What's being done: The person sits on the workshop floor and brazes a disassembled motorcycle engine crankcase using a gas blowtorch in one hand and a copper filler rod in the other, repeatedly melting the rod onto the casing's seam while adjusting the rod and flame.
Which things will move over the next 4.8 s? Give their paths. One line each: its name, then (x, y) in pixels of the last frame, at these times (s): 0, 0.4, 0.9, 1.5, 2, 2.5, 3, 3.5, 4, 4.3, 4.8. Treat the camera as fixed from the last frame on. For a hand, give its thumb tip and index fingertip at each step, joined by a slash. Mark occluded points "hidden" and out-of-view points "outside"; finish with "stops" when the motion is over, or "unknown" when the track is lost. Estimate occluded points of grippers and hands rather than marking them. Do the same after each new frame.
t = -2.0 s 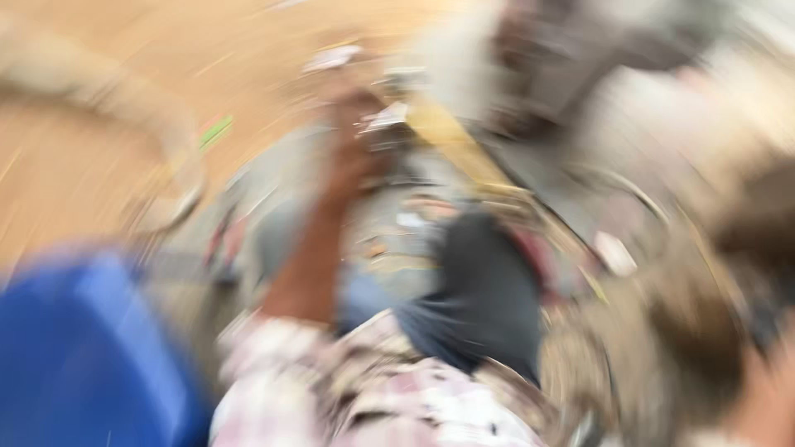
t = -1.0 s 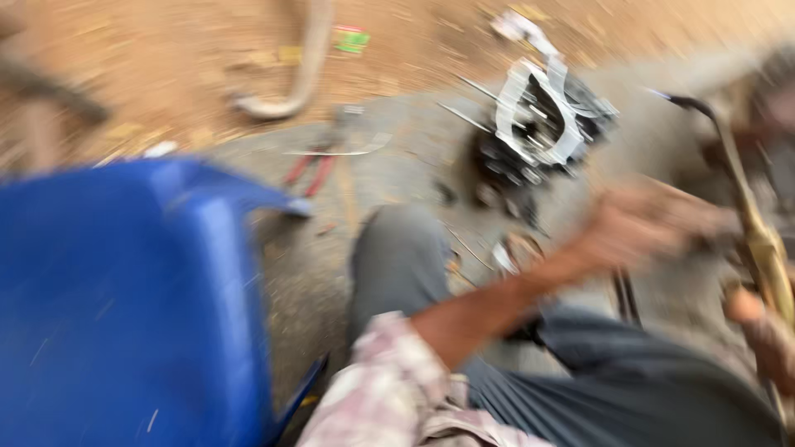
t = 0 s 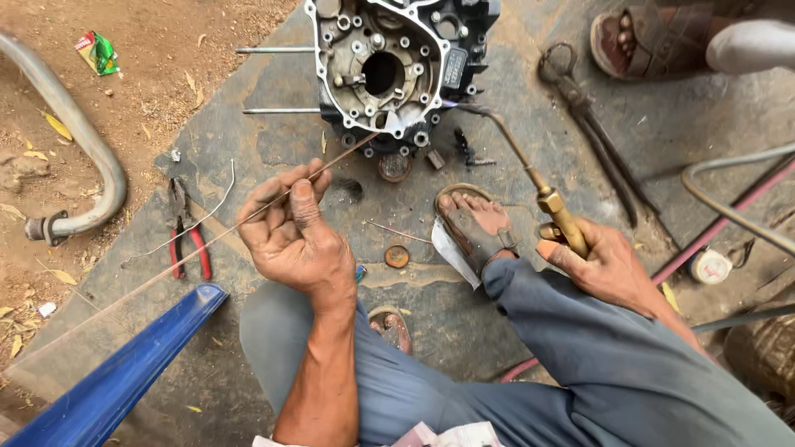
brass gas blowtorch: (549, 201) (531, 204) (529, 200) (537, 200) (529, 202) stops
long thin copper filler rod: (205, 246) (214, 227) (221, 242) (206, 255) (252, 219) (254, 216) (248, 218) (236, 223) (245, 218) stops
left hand: (302, 183)/(276, 185) (295, 175)/(279, 176) (338, 174)/(313, 175) (344, 170)/(323, 172) (336, 169)/(316, 172) (335, 170)/(314, 171) (335, 169)/(315, 171) (338, 168)/(319, 170) (334, 169)/(314, 170) stops
right hand: (544, 251)/(551, 235) (528, 250)/(533, 239) (528, 248)/(535, 238) (536, 236)/(540, 238) (530, 236)/(541, 245) stops

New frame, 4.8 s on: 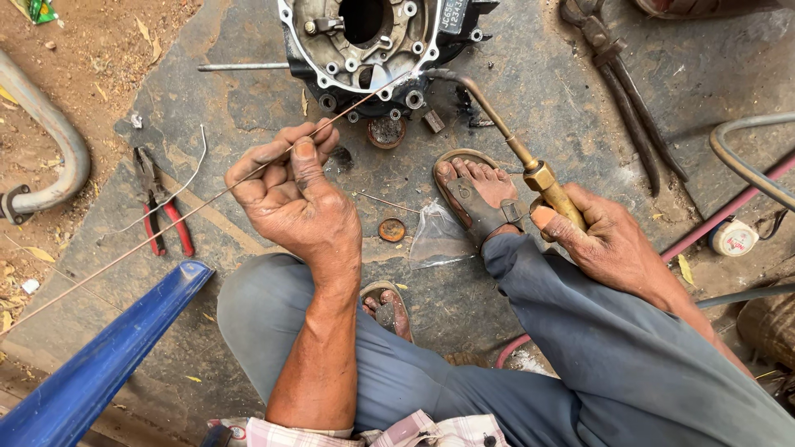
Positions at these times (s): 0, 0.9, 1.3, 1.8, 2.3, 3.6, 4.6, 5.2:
long thin copper filler rod: (206, 204) (201, 205) (195, 208) (197, 207) (195, 208) (195, 207) (182, 218) (183, 218)
right hand: (540, 216)/(553, 226) (537, 216)/(549, 223) (541, 220)/(546, 222) (538, 219)/(546, 221) (537, 217)/(548, 224) (531, 233)/(542, 224) (534, 238)/(537, 217) (534, 236)/(538, 218)

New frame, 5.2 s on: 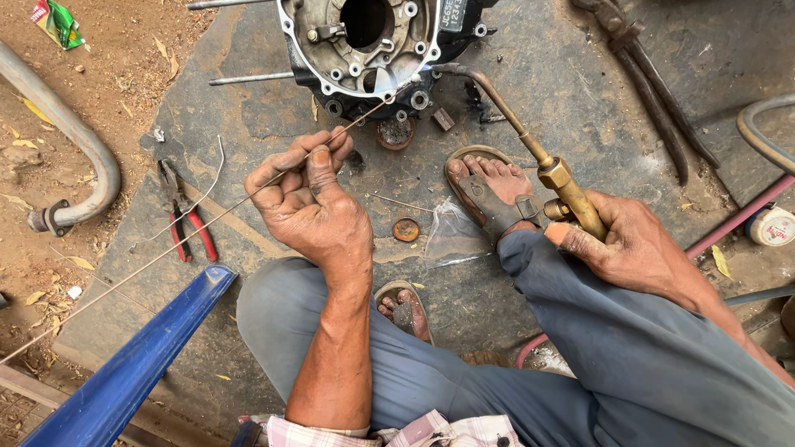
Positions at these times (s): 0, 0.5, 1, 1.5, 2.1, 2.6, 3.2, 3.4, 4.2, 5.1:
long thin copper filler rod: (199, 228) (199, 227) (212, 218) (209, 221) (205, 219) (205, 219) (203, 219) (200, 221) (198, 225) (217, 215)
left hand: (318, 152)/(294, 156) (311, 152)/(286, 157) (308, 153)/(282, 156) (306, 154)/(282, 155) (307, 152)/(283, 153) (305, 150)/(282, 154) (305, 154)/(278, 156) (302, 154)/(276, 156) (299, 157)/(274, 159) (305, 154)/(281, 161)
right hand: (549, 233)/(554, 214) (545, 234)/(551, 212) (541, 234)/(547, 210) (534, 232)/(547, 214) (533, 232)/(546, 215) (535, 232)/(546, 213) (535, 235)/(547, 216) (535, 233)/(545, 214) (535, 235)/(546, 215) (544, 234)/(552, 218)

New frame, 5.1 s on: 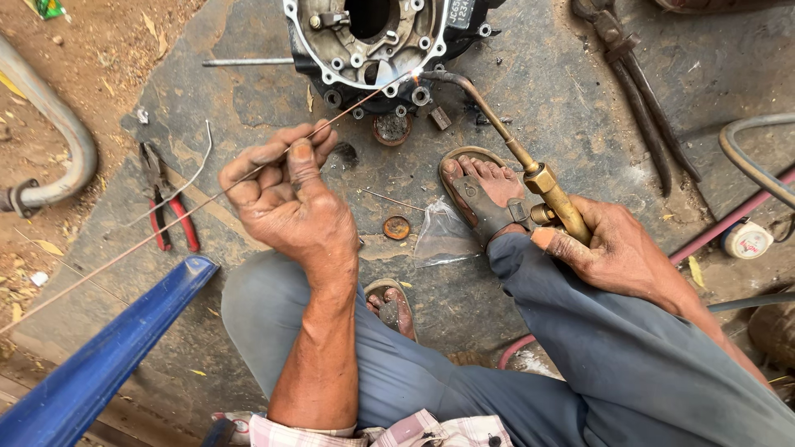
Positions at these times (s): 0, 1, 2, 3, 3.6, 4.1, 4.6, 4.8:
brass gas blowtorch: (539, 179) (553, 173) (552, 174) (554, 174) (580, 169) (562, 174) (553, 176) (552, 177)
long thin copper filler rod: (206, 201) (224, 191) (223, 189) (224, 187) (214, 182) (203, 169) (214, 171) (213, 172)
left hand: (302, 143)/(277, 149) (313, 134)/(287, 139) (309, 135)/(286, 144) (307, 137)/(281, 146) (303, 125)/(277, 135) (312, 115)/(286, 120) (306, 126)/(278, 129) (303, 127)/(276, 132)
right hand: (536, 238)/(543, 222) (546, 232)/(553, 215) (546, 233)/(554, 218) (545, 234)/(553, 217) (558, 231)/(564, 205) (549, 235)/(557, 213) (544, 235)/(553, 218) (542, 235)/(551, 216)

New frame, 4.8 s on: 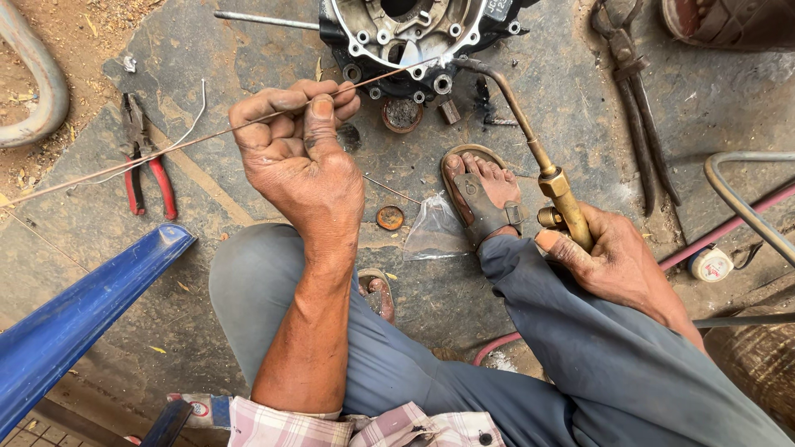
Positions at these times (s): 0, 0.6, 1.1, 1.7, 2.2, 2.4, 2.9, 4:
long thin copper filler rod: (220, 133) (222, 133) (224, 129) (231, 129) (233, 128) stops
left hand: (321, 98)/(293, 99) (314, 101)/(285, 102) (310, 100)/(279, 101) (314, 100)/(283, 101) (319, 100)/(288, 99) (319, 100)/(288, 98) (311, 99)/(281, 97) (300, 101)/(270, 99)

